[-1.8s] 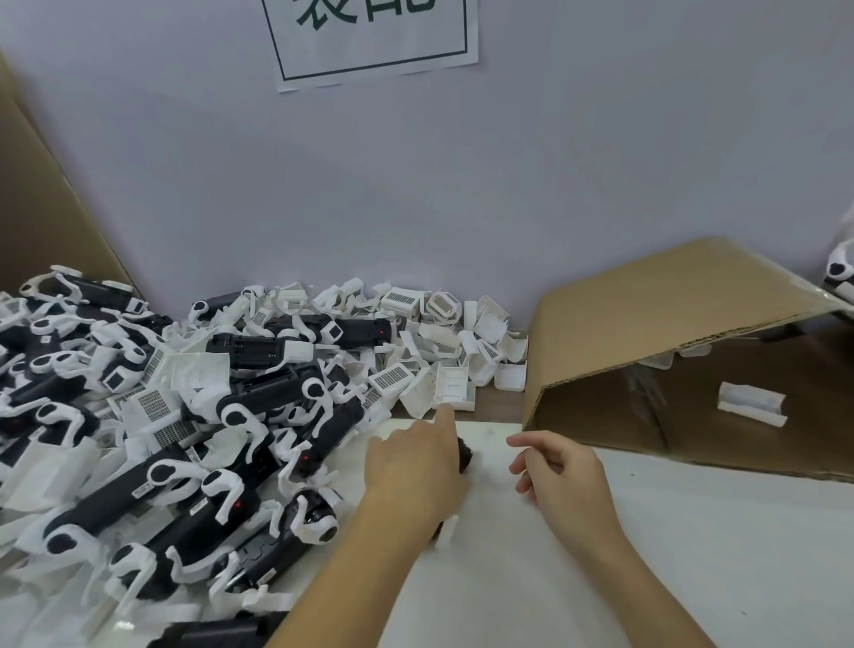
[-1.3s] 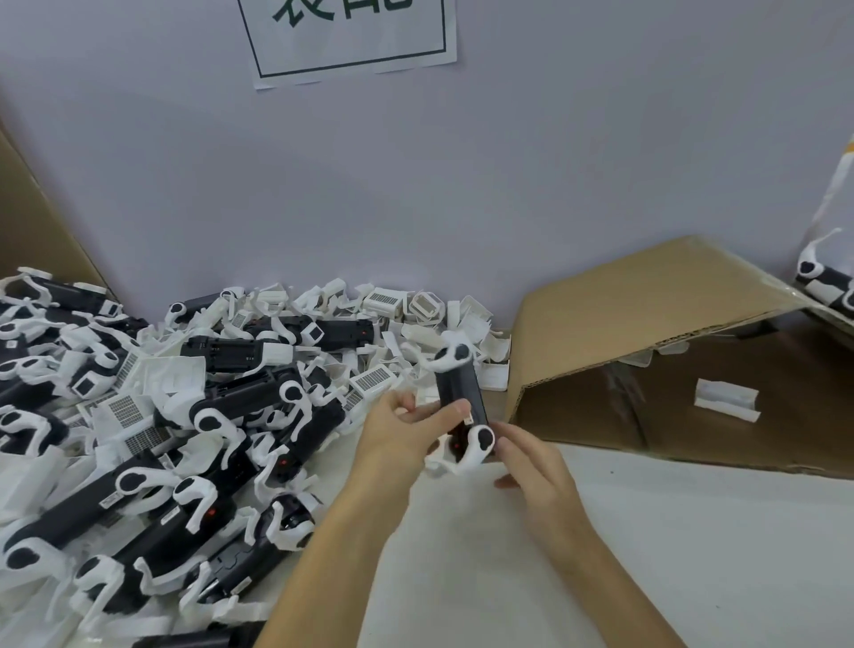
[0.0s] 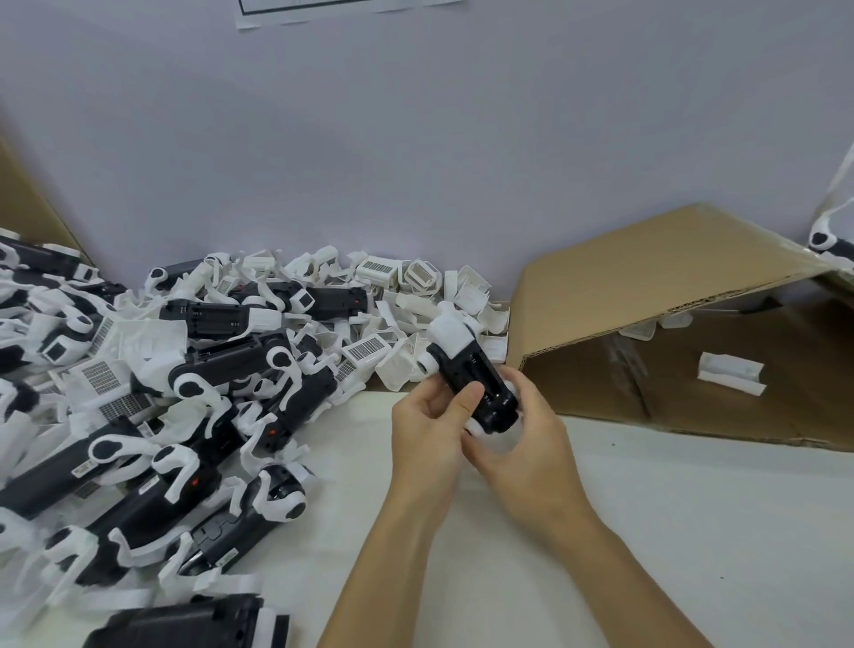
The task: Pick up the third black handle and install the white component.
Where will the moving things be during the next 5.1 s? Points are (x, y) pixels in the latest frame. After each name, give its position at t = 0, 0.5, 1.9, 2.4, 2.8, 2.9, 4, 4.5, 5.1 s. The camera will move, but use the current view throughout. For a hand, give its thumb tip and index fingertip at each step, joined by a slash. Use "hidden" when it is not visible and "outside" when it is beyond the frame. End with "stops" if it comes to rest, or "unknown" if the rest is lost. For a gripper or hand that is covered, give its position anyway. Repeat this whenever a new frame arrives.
black handle with white arms: (472, 377) (509, 397) (437, 383) (456, 388) (455, 383) (456, 384) (459, 388) (463, 384) (435, 379)
left hand: (476, 388)/(480, 367) (484, 427)/(518, 414) (404, 372)/(441, 361) (449, 373)/(462, 360) (452, 370)/(460, 353) (453, 370)/(462, 353) (458, 374)/(469, 358) (459, 373)/(469, 362) (433, 363)/(462, 380)
right hand: (451, 432)/(480, 369) (479, 400)/(525, 355) (468, 419)/(461, 382) (470, 424)/(463, 391) (476, 426)/(463, 389) (475, 422)/(464, 388) (478, 429)/(463, 387) (480, 421)/(469, 384) (479, 429)/(450, 392)

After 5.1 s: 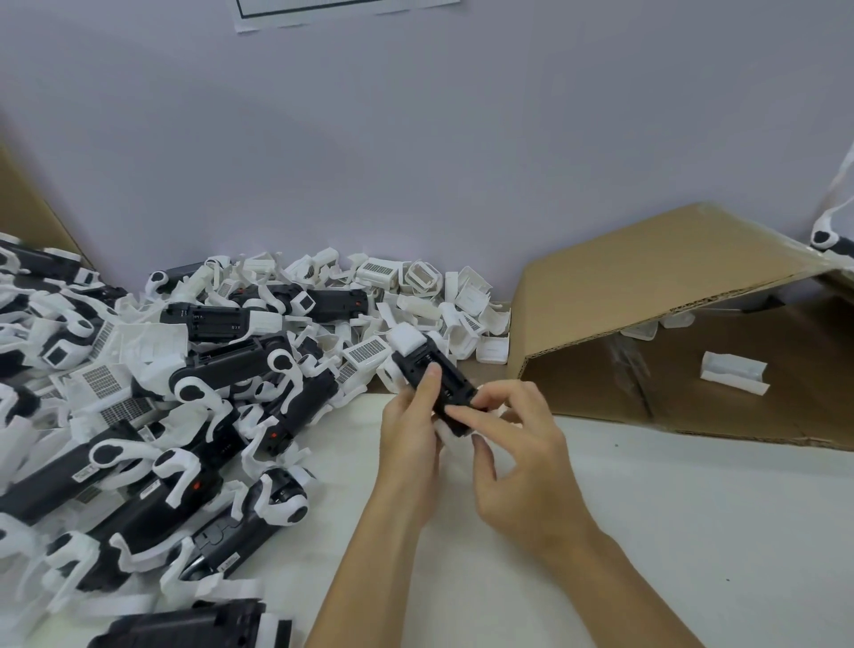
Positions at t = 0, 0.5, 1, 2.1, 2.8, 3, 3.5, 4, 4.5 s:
black handle with white arms: (436, 381) (414, 396) (420, 374) (388, 389) (424, 391) (433, 394) (444, 394) (473, 388) (467, 396)
white cover with grille: hidden (441, 364) hidden (426, 356) (499, 411) (503, 407) (484, 396) (492, 388) (468, 397)
left hand: (435, 364)/(463, 382) (404, 376)/(444, 383) (411, 356)/(426, 354) (362, 365)/(392, 369) (405, 363)/(435, 368) (415, 363)/(447, 372) (427, 363)/(453, 372) (463, 365)/(485, 358) (463, 375)/(481, 371)
right hand: (481, 431)/(452, 394) (516, 411)/(494, 385) (517, 412)/(496, 388) (443, 355)/(445, 350) (509, 412)/(494, 396) (516, 399)/(499, 382) (497, 395)/(481, 372) (472, 396)/(494, 361) (486, 391)/(490, 377)

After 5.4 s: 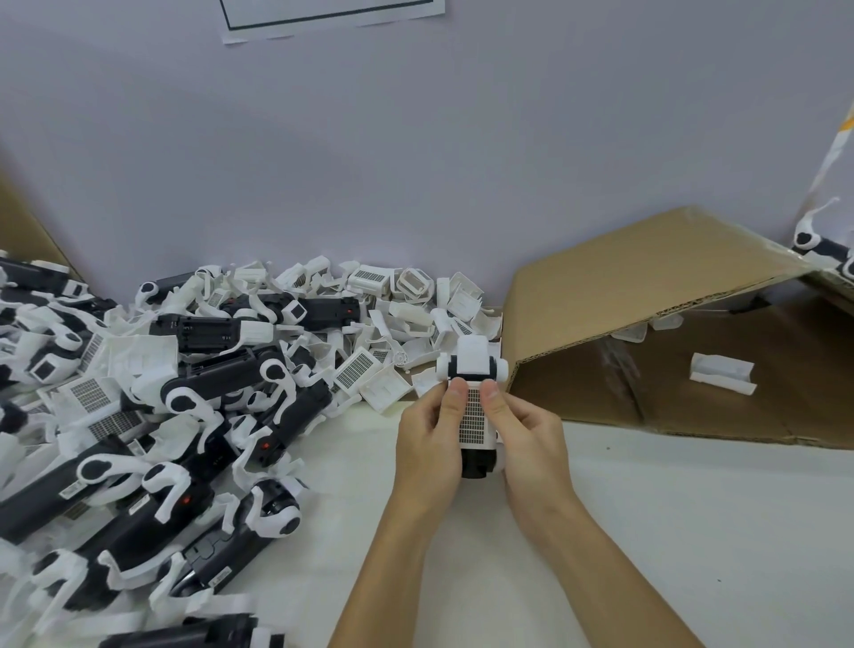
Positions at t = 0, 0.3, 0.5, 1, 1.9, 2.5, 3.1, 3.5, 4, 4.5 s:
black handle with white arms: (474, 409) (473, 409) (474, 405) (461, 397) (465, 399) (477, 377) (465, 389) (472, 363) (439, 389) (459, 387)
white cover with grille: (472, 414) (472, 415) (474, 406) (460, 396) (465, 402) (479, 367) (470, 378) (468, 357) (438, 385) hidden
left hand: (458, 378)/(483, 404) (457, 378)/(487, 397) (458, 385)/(485, 392) (458, 394)/(474, 379) (456, 384)/(469, 375) (419, 367)/(417, 426) (426, 372)/(438, 379) (419, 365)/(444, 395) (442, 373)/(448, 388) (349, 402)/(371, 392)
right hand: (482, 382)/(454, 391) (483, 379)/(454, 393) (487, 377)/(454, 387) (474, 388)/(454, 377) (473, 385)/(457, 381) (503, 382)/(502, 383) (507, 380)/(476, 392) (470, 406)/(498, 360) (431, 442)/(459, 372) (472, 369)/(455, 383)

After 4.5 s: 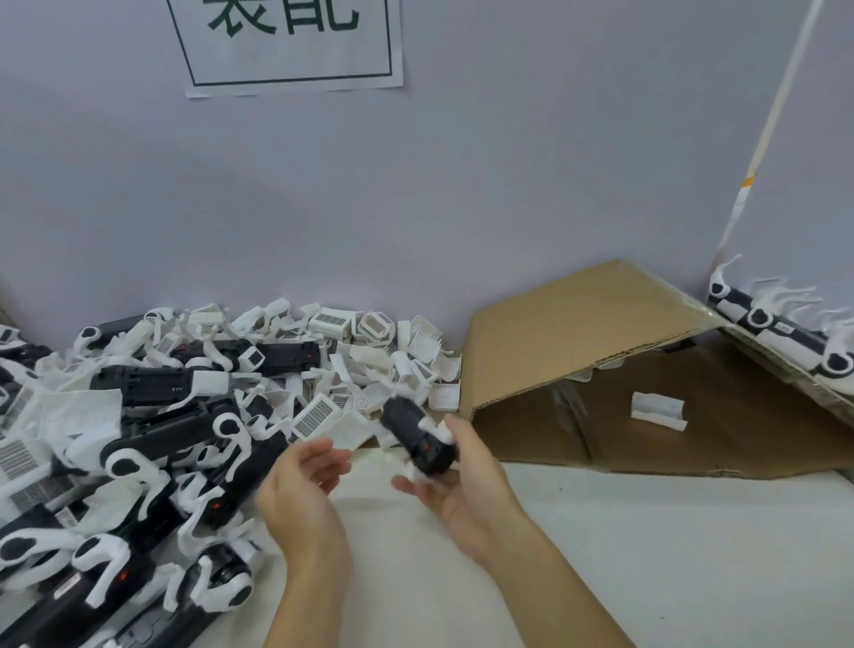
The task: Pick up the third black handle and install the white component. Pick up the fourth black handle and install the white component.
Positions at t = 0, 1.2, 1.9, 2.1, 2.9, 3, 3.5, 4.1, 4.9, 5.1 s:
black handle with white arms: (171, 434) (171, 434) (179, 361) (283, 346) (418, 432) (408, 431) (416, 433) (423, 442) (406, 427) (367, 438)
left hand: (307, 454)/(331, 444) (325, 427)/(329, 411) (175, 369)/(195, 344) (260, 354)/(316, 320) (405, 425)/(426, 432) (398, 427)/(417, 426) (414, 429)/(421, 419) (426, 465)/(439, 437) (413, 442)/(403, 422) (343, 429)/(373, 429)
right hand: (431, 416)/(415, 430) (448, 474)/(421, 462) (445, 473)/(418, 461) (422, 469)/(432, 415) (398, 477)/(414, 425) (391, 484)/(411, 421) (392, 484)/(411, 435) (422, 469)/(426, 412) (428, 450)/(443, 403) (442, 440)/(439, 413)

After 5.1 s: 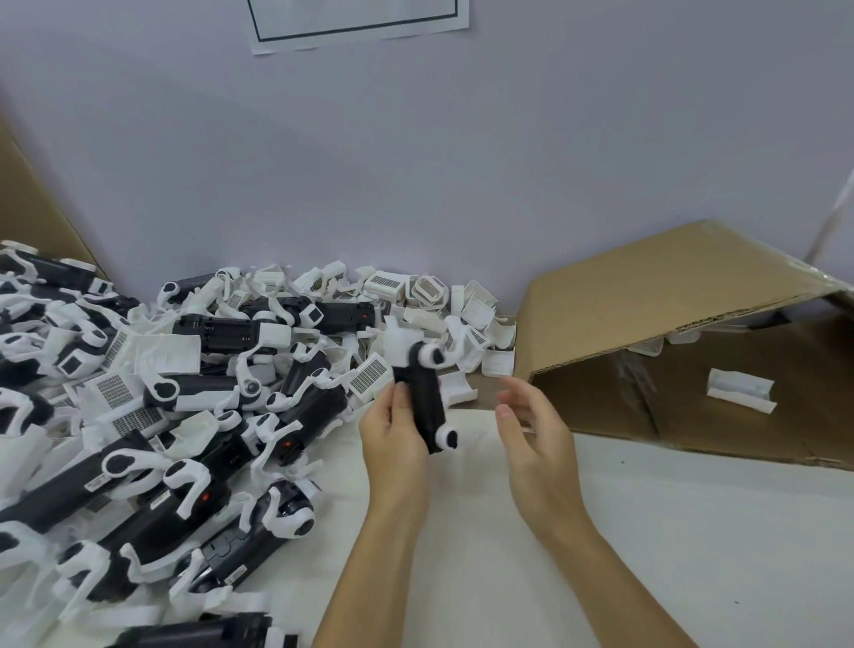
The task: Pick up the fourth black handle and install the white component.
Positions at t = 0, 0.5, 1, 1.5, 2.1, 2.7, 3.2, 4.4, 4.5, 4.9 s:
black handle with white arms: (423, 394) (427, 385) (448, 389) (456, 390) (454, 390) (458, 391) (458, 391) (392, 390) (390, 391) (406, 384)
white cover with grille: (456, 389) (456, 389) (456, 389) (456, 389) (456, 389) (456, 389) (456, 389) (456, 389) (445, 386) (492, 408)
left hand: (398, 385)/(428, 386) (409, 375)/(439, 375) (436, 386)/(455, 381) (448, 384)/(462, 379) (439, 387)/(458, 383) (445, 387)/(461, 382) (442, 385)/(462, 381) (382, 374)/(415, 379) (380, 374)/(415, 380) (402, 370)/(423, 380)
right hand: (498, 402)/(496, 375) (490, 439)/(465, 407) (476, 431)/(460, 420) (475, 433)/(471, 426) (472, 434)/(467, 425) (473, 434)/(472, 429) (475, 432)/(476, 428) (472, 405)/(457, 400) (471, 406)/(462, 405) (481, 416)/(495, 410)

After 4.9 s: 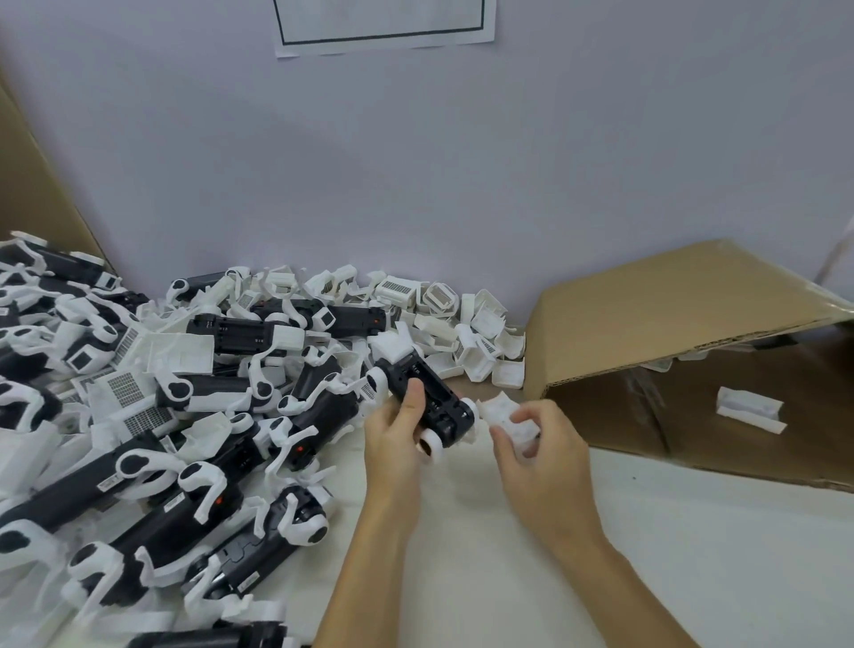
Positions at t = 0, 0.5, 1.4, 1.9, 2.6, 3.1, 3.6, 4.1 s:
black handle with white arms: (426, 393) (463, 399) (498, 406) (500, 405) (491, 414) (499, 417) (494, 409) (496, 406)
white cover with grille: (508, 420) (516, 426) (515, 417) (509, 414) (490, 418) (498, 421) (492, 409) (496, 402)
left hand: (420, 379)/(439, 388) (468, 406)/(464, 393) (480, 401)/(500, 379) (487, 392)/(514, 383) (485, 392)/(503, 402) (492, 388)/(513, 415) (486, 387)/(510, 411) (499, 408)/(511, 396)
right hand: (495, 427)/(510, 422) (487, 438)/(529, 382) (499, 413)/(525, 381) (493, 417)/(521, 378) (496, 413)/(492, 395) (517, 391)/(481, 407) (503, 403)/(484, 400) (504, 408)/(487, 396)

